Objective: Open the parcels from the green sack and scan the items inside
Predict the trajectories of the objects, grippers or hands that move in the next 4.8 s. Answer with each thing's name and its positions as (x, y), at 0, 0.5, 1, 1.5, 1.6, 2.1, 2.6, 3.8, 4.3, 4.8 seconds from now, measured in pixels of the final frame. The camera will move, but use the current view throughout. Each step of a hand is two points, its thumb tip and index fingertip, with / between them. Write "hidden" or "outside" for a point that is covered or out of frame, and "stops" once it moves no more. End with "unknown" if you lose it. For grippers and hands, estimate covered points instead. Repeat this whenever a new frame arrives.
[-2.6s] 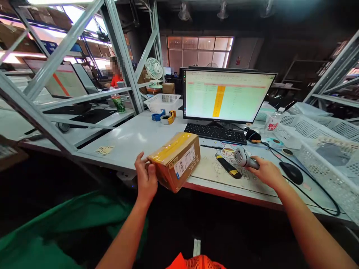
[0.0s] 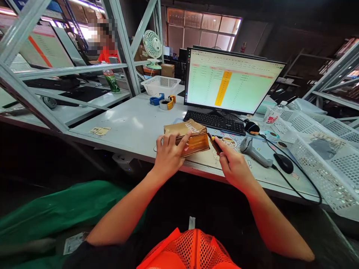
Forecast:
cardboard box with yellow tape: (188, 138) (180, 128) (178, 141) (183, 142) (183, 139) (186, 140) (191, 142) (197, 146) (198, 149) (199, 145)
black and yellow utility knife: (216, 146) (217, 159) (246, 154) (234, 149) (232, 141) (221, 133) (225, 140) hidden hidden (221, 153)
left hand: (181, 151)/(190, 132) (180, 143)/(164, 122) (168, 144)/(157, 129) (174, 148)/(166, 131) (176, 151)/(168, 135) (179, 154)/(174, 141) (178, 155)/(169, 136) (178, 159)/(171, 131) (191, 149)/(188, 140) (193, 153)/(187, 143)
right hand: (220, 154)/(213, 138) (222, 168)/(214, 153) (248, 145)/(238, 138) (231, 134)/(221, 137) (222, 136)/(219, 135) (215, 136)/(212, 130) (219, 143)/(216, 137) unknown

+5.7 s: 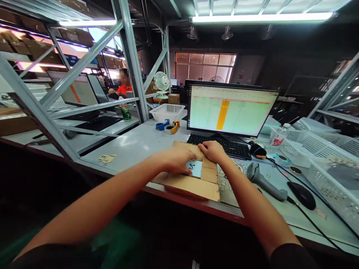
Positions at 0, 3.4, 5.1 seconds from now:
grey barcode scanner: (265, 182) (258, 175) hidden
white product box: (195, 168) (183, 156) (190, 166)
left hand: (190, 174)/(195, 160) (180, 174)/(170, 160) (186, 174)/(178, 161)
right hand: (197, 143)/(202, 148) (264, 184)/(269, 175) unknown

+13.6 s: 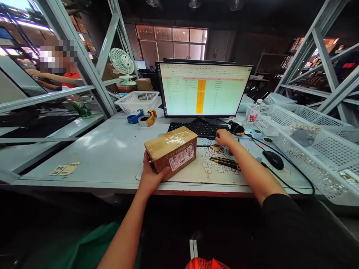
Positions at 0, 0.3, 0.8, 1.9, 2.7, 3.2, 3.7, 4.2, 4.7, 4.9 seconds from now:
black and yellow utility knife: (225, 163) (225, 163) (225, 163) (195, 172) (184, 166) (217, 165) (209, 149) (214, 159) (217, 152) (211, 152)
cardboard box with clear tape: (171, 152) (172, 152) (177, 153) (160, 160) (160, 162) (161, 160) (170, 157) stops
left hand: (168, 167)/(145, 150) (167, 168)/(145, 151) (168, 169)/(145, 152) (157, 173)/(154, 147) (158, 174)/(157, 148) (148, 178)/(122, 156) (162, 168)/(153, 152) (163, 169)/(152, 154) (163, 171)/(151, 152) (163, 171)/(151, 151)
right hand: (214, 139)/(217, 136) (211, 139)/(214, 136) (212, 148)/(212, 145) (183, 160)/(179, 152) (190, 174)/(184, 165) (203, 154)/(202, 153) (186, 134)/(195, 142) (189, 142)/(199, 151) (194, 137)/(202, 145) (192, 138)/(197, 145)

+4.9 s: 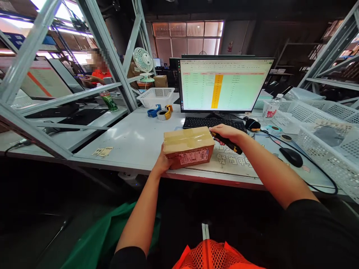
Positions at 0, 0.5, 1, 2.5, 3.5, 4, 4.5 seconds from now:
black and yellow utility knife: (227, 143) (235, 157) (200, 125) hidden hidden hidden (257, 162)
left hand: (182, 157)/(171, 140) (180, 156)/(170, 141) (181, 158)/(171, 140) (193, 148)/(190, 143) (194, 151)/(193, 140) (190, 151)/(194, 144) (195, 152)/(194, 138)
right hand: (208, 129)/(213, 136) (213, 139)/(221, 148) (170, 139)/(176, 140) (191, 138)/(190, 131) (191, 124)/(197, 131) (191, 122)/(197, 130) (234, 149)/(228, 146)

